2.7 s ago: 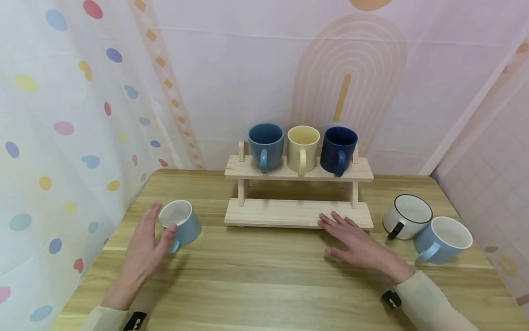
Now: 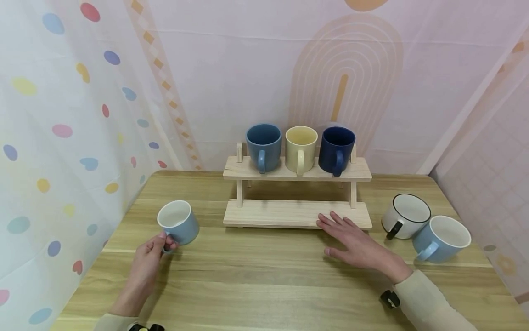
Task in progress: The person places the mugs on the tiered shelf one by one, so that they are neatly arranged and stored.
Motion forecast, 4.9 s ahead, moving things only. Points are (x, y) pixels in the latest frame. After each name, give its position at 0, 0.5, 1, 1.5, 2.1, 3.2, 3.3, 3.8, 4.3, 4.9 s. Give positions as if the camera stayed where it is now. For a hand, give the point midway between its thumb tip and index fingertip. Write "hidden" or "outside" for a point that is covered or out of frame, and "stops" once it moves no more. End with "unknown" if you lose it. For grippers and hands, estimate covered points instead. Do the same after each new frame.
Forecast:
light blue mug with white interior: (179, 222) (183, 217) (195, 209) (216, 206) (239, 201) (253, 199) stops
left hand: (160, 236) (163, 232) (175, 227) (194, 225) (219, 218) (240, 214) (242, 214) (246, 213) stops

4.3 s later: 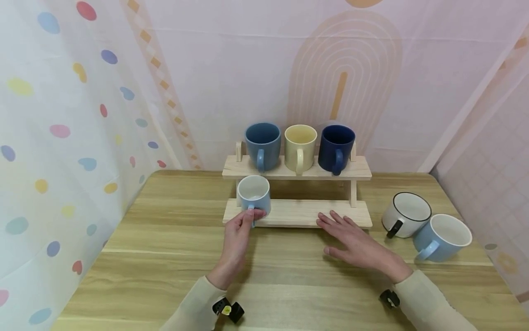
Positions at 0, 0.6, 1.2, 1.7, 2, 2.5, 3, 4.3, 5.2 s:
left hand: (246, 209) (246, 210) (243, 211) (229, 212) (221, 210) stops

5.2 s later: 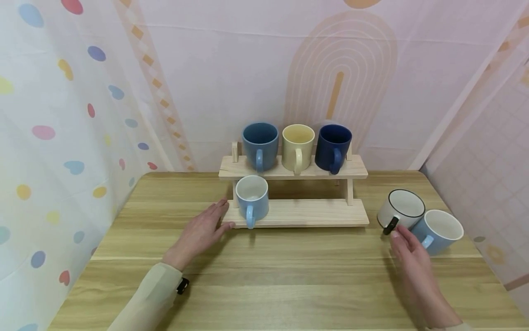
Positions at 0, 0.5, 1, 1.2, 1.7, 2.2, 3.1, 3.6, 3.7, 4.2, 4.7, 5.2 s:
white mug with black rim and handle: (402, 211) (402, 211) (402, 211) (401, 211) (401, 210) (405, 204) (387, 200) (363, 202) (357, 202) (330, 206) (313, 206) (300, 204)
right hand: (383, 226) (380, 222) (371, 215) (371, 215) (373, 216) (378, 214) (366, 219) (346, 224) (341, 226) (317, 229) (299, 227) (286, 224)

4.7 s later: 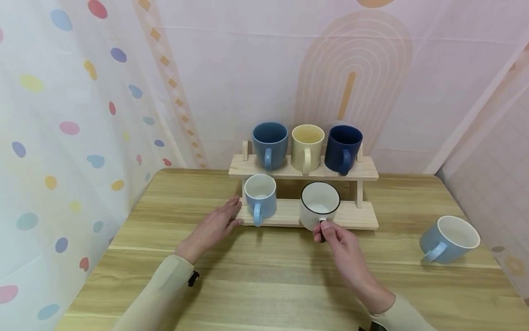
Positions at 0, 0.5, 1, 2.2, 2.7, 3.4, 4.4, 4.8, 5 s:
white mug with black rim and handle: (319, 206) (306, 204) (301, 201) stops
right hand: (305, 226) (292, 223) (286, 219) (283, 214) (283, 213) (287, 218) (359, 224) (394, 229) (408, 235)

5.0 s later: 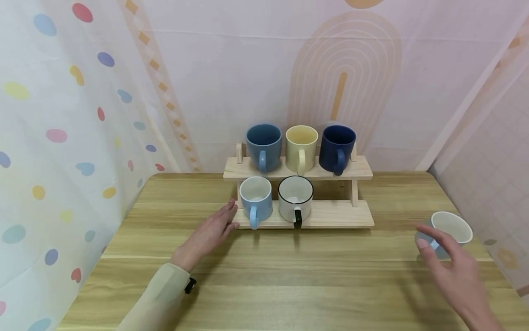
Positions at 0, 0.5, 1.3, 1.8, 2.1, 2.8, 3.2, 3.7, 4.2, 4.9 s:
light blue mug with white interior: (446, 234) (446, 234) (446, 234) (446, 234) (445, 234) (444, 236) (441, 235) (434, 221) (416, 216) (378, 212)
right hand: (404, 232) (427, 245) (421, 248) (419, 247) unknown

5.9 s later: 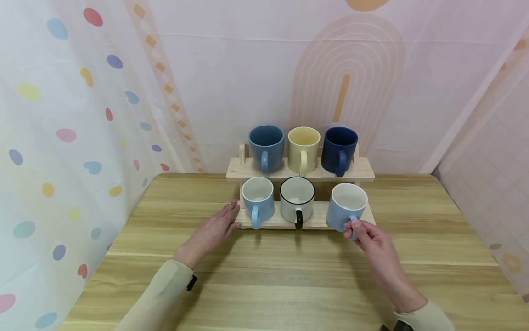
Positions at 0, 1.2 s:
light blue mug with white interior: (346, 207) (338, 200)
right hand: (335, 223) (325, 215)

